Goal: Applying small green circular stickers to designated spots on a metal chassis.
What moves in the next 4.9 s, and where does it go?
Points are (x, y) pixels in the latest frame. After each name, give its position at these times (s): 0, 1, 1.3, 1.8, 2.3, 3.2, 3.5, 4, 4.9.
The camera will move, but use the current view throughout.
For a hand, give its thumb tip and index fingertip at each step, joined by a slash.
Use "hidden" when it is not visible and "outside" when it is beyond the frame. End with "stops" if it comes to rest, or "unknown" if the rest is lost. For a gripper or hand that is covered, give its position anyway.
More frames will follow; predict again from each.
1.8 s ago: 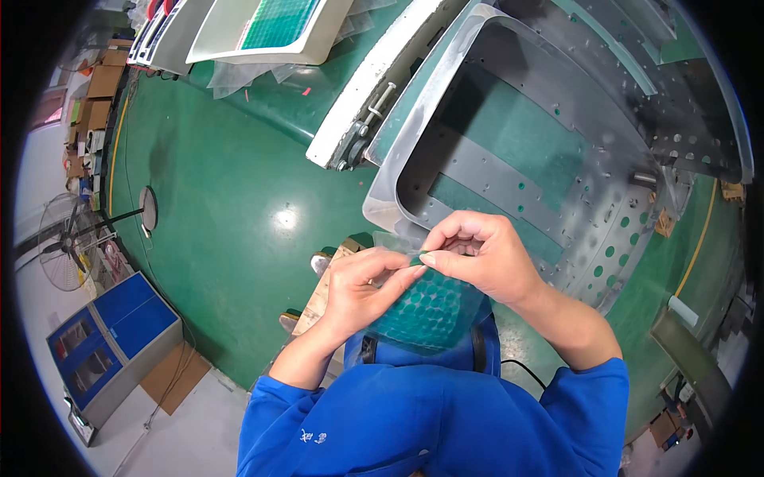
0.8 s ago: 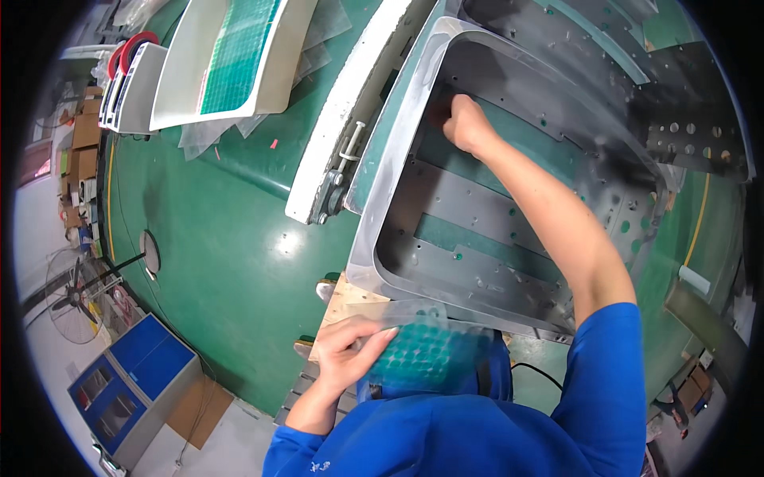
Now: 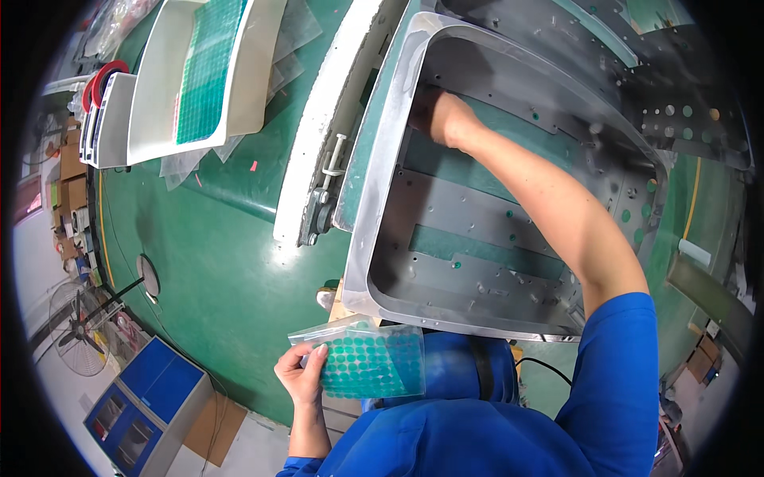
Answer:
clear sheet of green dot stickers: (370, 361) (374, 361) (375, 360) (377, 362) (354, 375) (279, 257) (259, 126) (359, 77) (508, 314)
gray metal chassis: (499, 188) (499, 188) (499, 188) (499, 188) (504, 192) (560, 257) (591, 135) (512, 218) (512, 202)
right hand: (416, 117)/(416, 112) (416, 120)/(416, 116) (420, 122)/(421, 118) (424, 120)/(422, 115) (430, 163)/(420, 148) unknown

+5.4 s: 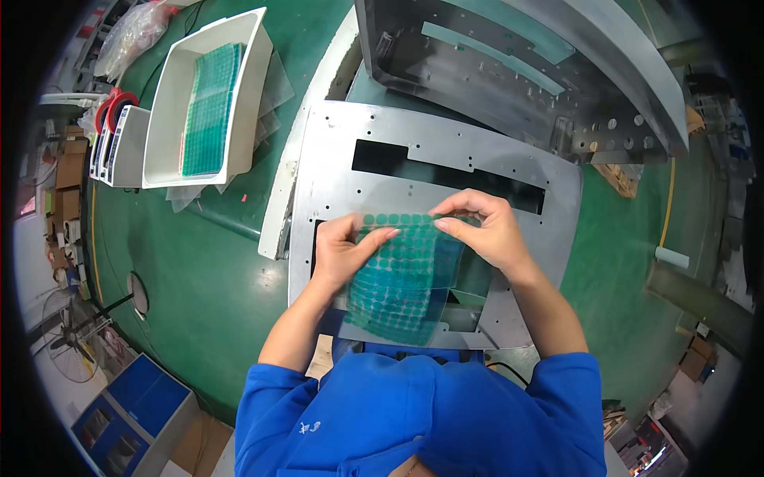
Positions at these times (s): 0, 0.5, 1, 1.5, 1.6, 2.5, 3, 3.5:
clear sheet of green dot stickers: (403, 278) (391, 263) (393, 263) (391, 266) (391, 269) (412, 288) (408, 286) hidden
small green round sticker: hidden hidden hidden hidden hidden (454, 238) (462, 204) (461, 203)
left hand: (391, 232)/(380, 229) (371, 220)/(363, 219) (373, 223)/(366, 220) (370, 227)/(363, 222) (370, 231)/(363, 227) (399, 247)/(395, 244) (390, 247)/(386, 244) unknown
right hand: (442, 225)/(440, 214) (434, 152)/(435, 150) (432, 147)/(433, 146) (427, 150)/(433, 141) (427, 147)/(436, 137) (465, 233)/(465, 231) (472, 202)/(473, 201) (470, 201)/(473, 200)

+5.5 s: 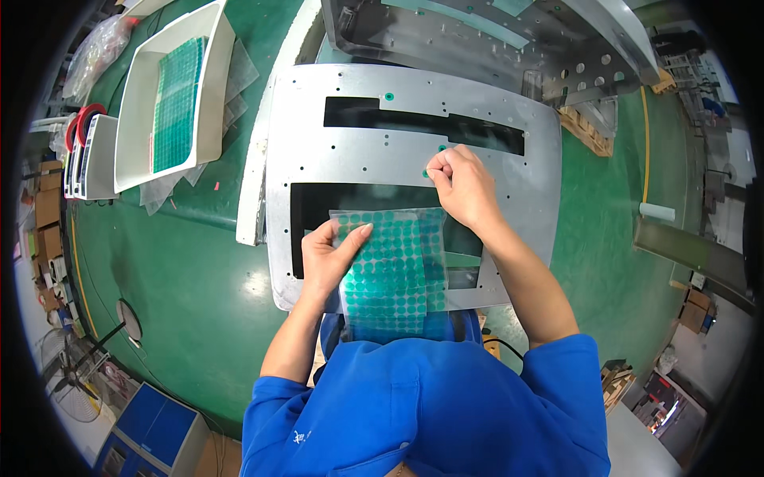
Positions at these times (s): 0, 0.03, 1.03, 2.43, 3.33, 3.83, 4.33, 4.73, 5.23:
clear sheet of green dot stickers: (389, 271) (389, 271) (412, 295) (411, 288) (359, 366) (353, 355) (354, 354) (352, 351) (338, 354)
small green round sticker: hidden hidden (482, 255) (497, 234) (488, 286) stops
small green round sticker: hidden hidden hidden hidden (413, 388) (418, 321) (412, 314) (409, 310) (398, 321)
left hand: (367, 229)/(364, 229) (366, 229)/(364, 228) (401, 250)/(397, 249) (394, 247)/(389, 245) (344, 327)/(341, 320) (331, 319)/(329, 315) (331, 319)/(330, 313) (331, 316)/(328, 310) (315, 322)/(313, 317)
right hand: (436, 171)/(438, 172) (435, 171)/(438, 171) (484, 257)/(486, 255) (497, 235)/(504, 228) (420, 342)/(422, 344) (433, 278)/(433, 276) (428, 270)/(428, 270) (425, 269)/(425, 270) (419, 266)/(431, 258)

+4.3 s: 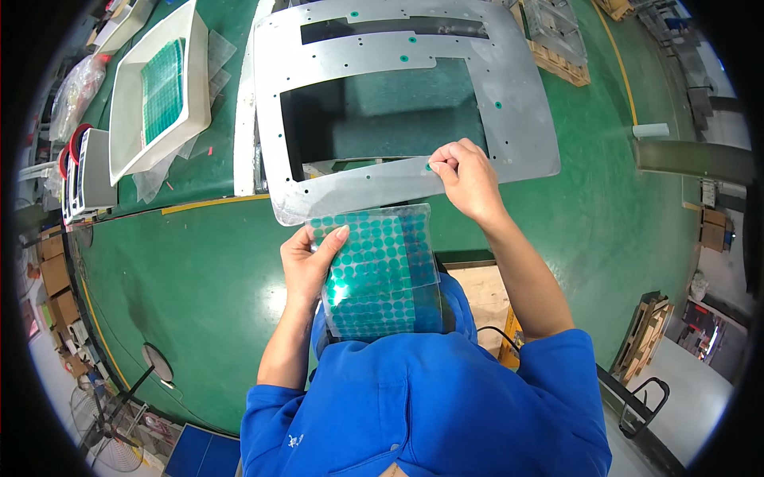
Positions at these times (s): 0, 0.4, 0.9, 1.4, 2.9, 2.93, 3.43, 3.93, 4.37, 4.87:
clear sheet of green dot stickers: (378, 272) (376, 269) (359, 273) (329, 288) (325, 278) (326, 278) (337, 287) (315, 183) outside (177, 29)
gray metal chassis: (403, 105) (403, 105) (403, 105) (403, 105) (403, 105) (403, 105) (403, 105) (425, 88) outside outside
small green round sticker: (429, 167) (424, 165) (415, 174) (415, 174) (415, 174) (415, 174) hidden hidden hidden hidden
small green round sticker: hidden hidden hidden (315, 225) (309, 133) (309, 133) (305, 133) hidden hidden hidden
left hand: (344, 232)/(341, 228) (343, 229)/(339, 227) (326, 238)/(323, 234) (300, 243)/(301, 238) (280, 236)/(281, 233) (280, 236)/(281, 233) (289, 251)/(289, 258) (244, 183)/(241, 176) outside (222, 26)/(223, 24)
right hand: (437, 164)/(437, 166) (433, 165)/(434, 166) (426, 159)/(436, 149) (325, 222)/(321, 218) (310, 133)/(314, 128) (310, 133)/(313, 126) (328, 124)/(332, 123) (376, 89)/(415, 101) (575, 52)/(554, 48) (520, 41)/(511, 33)

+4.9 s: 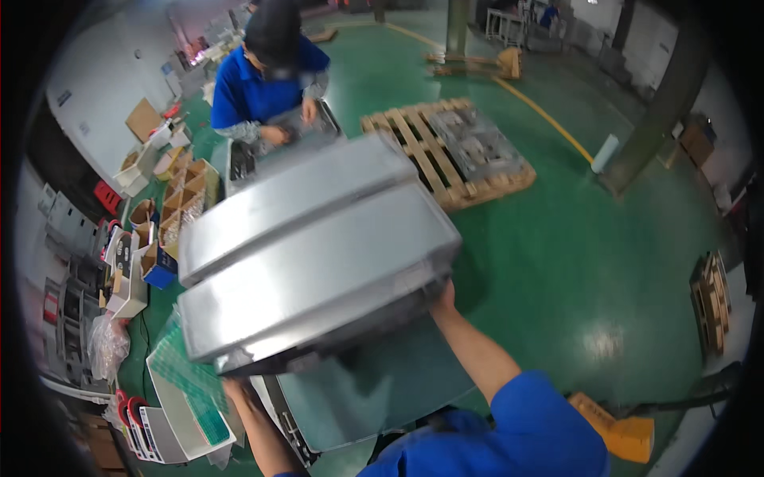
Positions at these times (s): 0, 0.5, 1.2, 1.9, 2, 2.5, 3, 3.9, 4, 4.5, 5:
clear sheet of green dot stickers: (189, 364) (169, 309) (305, 411) (427, 455) (408, 473) outside (340, 457) (363, 441) (361, 443) (363, 435) (367, 436)
gray metal chassis: (322, 286) (307, 266) (333, 264) (358, 263) stops
gray metal chassis: hidden hidden outside outside outside (403, 410) (360, 380) stops
small green round sticker: hidden hidden hidden hidden hidden hidden hidden (339, 408) (336, 408) (329, 360) (336, 340)
left hand: (221, 360)/(219, 350) (232, 290)/(223, 282) (469, 406)/(463, 394) (402, 447)/(394, 440) (374, 463)/(369, 457) outside (298, 450)/(293, 446) (347, 415)/(346, 417) (344, 414)/(344, 416) (338, 411)/(341, 415) (347, 414)/(349, 419)
right hand: (444, 270)/(434, 264) (418, 278)/(422, 274) outside outside outside outside/(420, 466) (401, 414)/(398, 394) (353, 406)/(351, 401) (351, 406)/(348, 401) (342, 359)/(341, 357) (344, 335)/(343, 333)

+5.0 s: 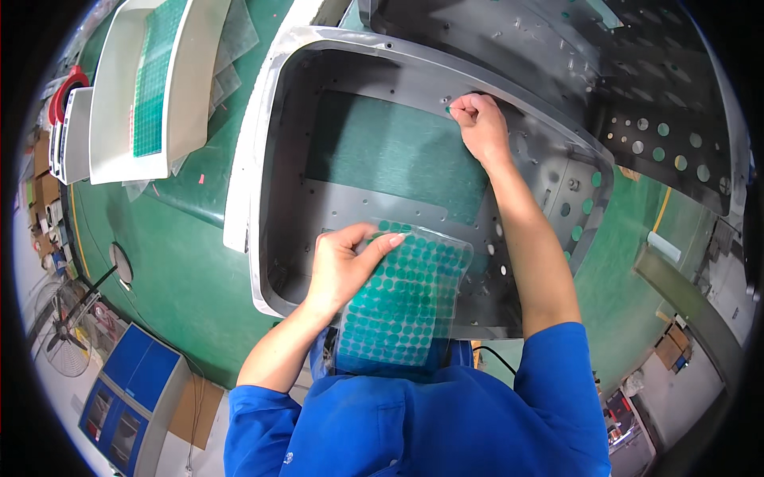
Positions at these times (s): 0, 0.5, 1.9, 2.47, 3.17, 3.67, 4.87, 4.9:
clear sheet of green dot stickers: (400, 298) (404, 294) (414, 315) (415, 319) (398, 316) (403, 316) (373, 387) (372, 388)
small green round sticker: hidden hidden (435, 275) (515, 189) (504, 178) (503, 179) (483, 275) (483, 275)
left hand: (396, 240)/(386, 245) (399, 236)/(388, 244) (407, 269)/(402, 268) (396, 256)/(390, 257) (368, 252)/(364, 255) (373, 250)/(368, 253) (345, 351)/(346, 346) (345, 352)/(346, 348)
right hand: (455, 111)/(455, 108) (453, 110)/(456, 107) (440, 271)/(438, 258) (515, 186)/(513, 185) (508, 178)/(506, 178) (507, 179)/(506, 178) (374, 358)/(368, 344) (372, 358)/(366, 345)

